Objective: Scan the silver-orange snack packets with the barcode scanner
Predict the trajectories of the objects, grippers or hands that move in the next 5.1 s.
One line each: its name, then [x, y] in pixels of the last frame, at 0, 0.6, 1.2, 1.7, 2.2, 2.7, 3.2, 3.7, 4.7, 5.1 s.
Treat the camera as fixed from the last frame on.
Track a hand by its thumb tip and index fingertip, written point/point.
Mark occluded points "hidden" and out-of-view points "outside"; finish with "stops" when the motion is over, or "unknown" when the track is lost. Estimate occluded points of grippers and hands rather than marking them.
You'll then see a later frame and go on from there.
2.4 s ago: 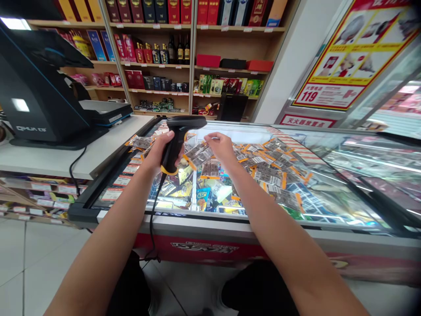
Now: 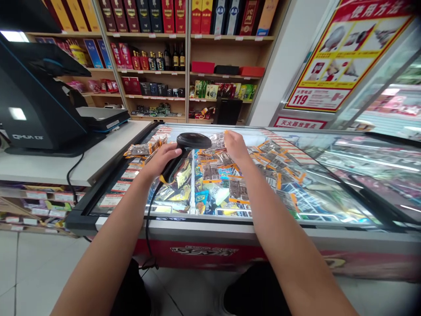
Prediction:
black and yellow barcode scanner: [184, 152] [187, 152] [187, 151] [157, 133] [158, 134] [178, 144] [189, 152] [165, 136] [165, 136] [183, 150]
silver-orange snack packet: [218, 141] [218, 145] [217, 152] [226, 151] [217, 157] hidden hidden hidden hidden hidden
silver-orange snack packet: hidden hidden hidden hidden [173, 165] [206, 150] [215, 152] [221, 151] hidden hidden
silver-orange snack packet: hidden hidden hidden hidden hidden hidden hidden hidden [198, 141] [218, 139]
left hand: [184, 150]/[181, 158] [188, 153]/[182, 162] [188, 151]/[182, 160] [152, 122]/[163, 135] [154, 123]/[164, 137] [178, 141]/[179, 150] [191, 152]/[185, 161] [161, 128]/[169, 139] [162, 129]/[168, 140] [185, 151]/[180, 160]
right hand: [225, 134]/[226, 141] [221, 135]/[222, 137] [219, 137]/[218, 141] [232, 141]/[237, 139] [171, 164]/[176, 172] [211, 135]/[212, 143] [217, 137]/[221, 147] [217, 144]/[218, 137] [207, 138]/[210, 145] [227, 131]/[230, 138]

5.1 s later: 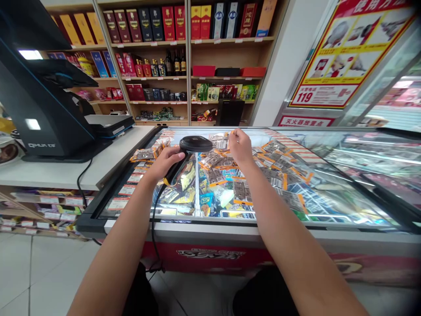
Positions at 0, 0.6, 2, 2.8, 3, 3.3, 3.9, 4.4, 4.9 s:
black and yellow barcode scanner: [186, 153] [193, 162] [169, 141] [190, 152] [176, 145] [164, 139] [166, 140] [189, 153] [193, 157]
silver-orange snack packet: hidden hidden [196, 158] [213, 155] [226, 146] hidden hidden hidden hidden
silver-orange snack packet: hidden hidden hidden hidden hidden hidden [181, 166] [217, 156] [217, 160]
left hand: [187, 154]/[183, 163] [195, 163]/[188, 171] [168, 136]/[173, 145] [191, 153]/[188, 161] [174, 139]/[177, 149] [161, 131]/[167, 142] [164, 132]/[169, 142] [191, 154]/[188, 161] [195, 157]/[190, 166]
right hand: [229, 133]/[232, 140] [231, 135]/[232, 136] [206, 146]/[207, 153] [220, 139]/[221, 144] [233, 138]/[233, 139] [207, 150]/[206, 146] [182, 162]/[181, 163] [215, 141]/[217, 141] [217, 140]/[219, 140]

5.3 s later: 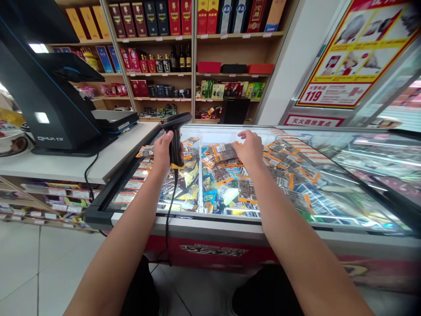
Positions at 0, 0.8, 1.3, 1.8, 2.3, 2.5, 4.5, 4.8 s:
black and yellow barcode scanner: [175, 136] [171, 136] [174, 137] [176, 139] [177, 139] [178, 139] [194, 148] [202, 156]
pile of silver-orange snack packets: [275, 168] [266, 169] [268, 167] [274, 165] [294, 165] [298, 166] [290, 169] [290, 169]
silver-orange snack packet: hidden hidden hidden [229, 141] [232, 139] [232, 139] [221, 140] [223, 135]
left hand: [173, 129]/[178, 139] [168, 127]/[173, 139] [171, 128]/[176, 138] [175, 130]/[177, 141] [178, 130]/[179, 142] [179, 130]/[179, 142] [197, 142]/[193, 152] [206, 154]/[198, 162]
right hand: [237, 143]/[237, 136] [211, 164]/[207, 165] [199, 160]/[202, 154] [212, 155]/[217, 148] [238, 158]/[239, 151] [240, 151]/[246, 152] [220, 145]/[223, 138] [221, 142]/[225, 138]

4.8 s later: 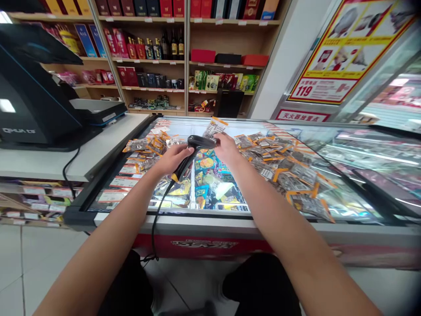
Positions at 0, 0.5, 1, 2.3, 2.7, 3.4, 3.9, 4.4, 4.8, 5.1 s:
black and yellow barcode scanner: [192, 151] [189, 150] [162, 131] [173, 138] [181, 144] [185, 148] [163, 132] [165, 132] [173, 138] [186, 147]
silver-orange snack packet: hidden hidden [180, 159] [182, 165] [204, 156] [209, 153] hidden hidden hidden hidden
silver-orange snack packet: hidden hidden hidden hidden hidden hidden hidden [178, 152] [201, 147] [210, 147]
left hand: [197, 150]/[188, 157] [195, 148]/[186, 156] [157, 120]/[166, 133] [175, 131]/[175, 142] [184, 141]/[181, 151] [187, 145]/[181, 155] [162, 123]/[165, 135] [165, 122]/[167, 136] [176, 130]/[174, 142] [187, 143]/[185, 153]
right hand: [213, 136]/[217, 132] [212, 137]/[214, 134] [182, 156]/[188, 163] [179, 178]/[177, 159] [208, 156]/[198, 145] [214, 151]/[206, 139] [209, 144]/[209, 138] [180, 151]/[181, 151] [203, 133]/[202, 135] [211, 131]/[210, 134]

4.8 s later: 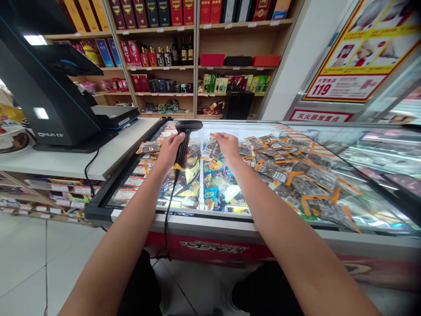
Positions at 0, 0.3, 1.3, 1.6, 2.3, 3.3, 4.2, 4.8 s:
black and yellow barcode scanner: [184, 140] [196, 148] [171, 132] [175, 134] [181, 139] [184, 140] [174, 133] [175, 133]
silver-orange snack packet: [211, 148] [220, 148] [237, 155] [237, 155] [237, 155] hidden hidden hidden
silver-orange snack packet: hidden hidden hidden [186, 152] [202, 147] [240, 142] hidden hidden
left hand: [187, 132]/[185, 143] [198, 144]/[195, 155] [168, 122]/[172, 136] [175, 125]/[175, 138] [185, 130]/[183, 142] [185, 133]/[186, 143] [172, 125]/[178, 135] [173, 125]/[179, 134]
right hand: [213, 134]/[212, 136] [221, 133]/[220, 135] [186, 158]/[186, 147] [186, 156]/[189, 156] [203, 147]/[207, 141] [235, 143]/[253, 128] [176, 172]/[175, 163] [182, 157]/[184, 158]

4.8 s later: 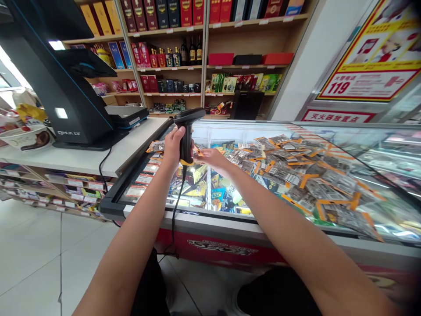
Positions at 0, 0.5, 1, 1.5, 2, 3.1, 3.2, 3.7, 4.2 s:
black and yellow barcode scanner: [186, 133] [199, 142] [200, 141] [175, 128] [170, 126] [200, 143] [202, 144] [200, 142] [167, 126]
silver-orange snack packet: [197, 152] [223, 141] [225, 141] hidden hidden hidden hidden hidden hidden
left hand: [185, 124]/[189, 134] [204, 138]/[198, 147] [202, 137]/[199, 146] [172, 118]/[178, 132] [166, 118]/[172, 132] [205, 135]/[201, 148] [207, 137]/[202, 150] [204, 134]/[200, 146] [160, 117]/[171, 128]
right hand: [191, 157]/[193, 157] [227, 132]/[229, 138] [231, 132]/[233, 135] [235, 139]/[243, 126] [187, 152]/[187, 143] [236, 130]/[235, 132] [237, 131]/[235, 132] [238, 129]/[236, 131] [192, 151]/[190, 146]

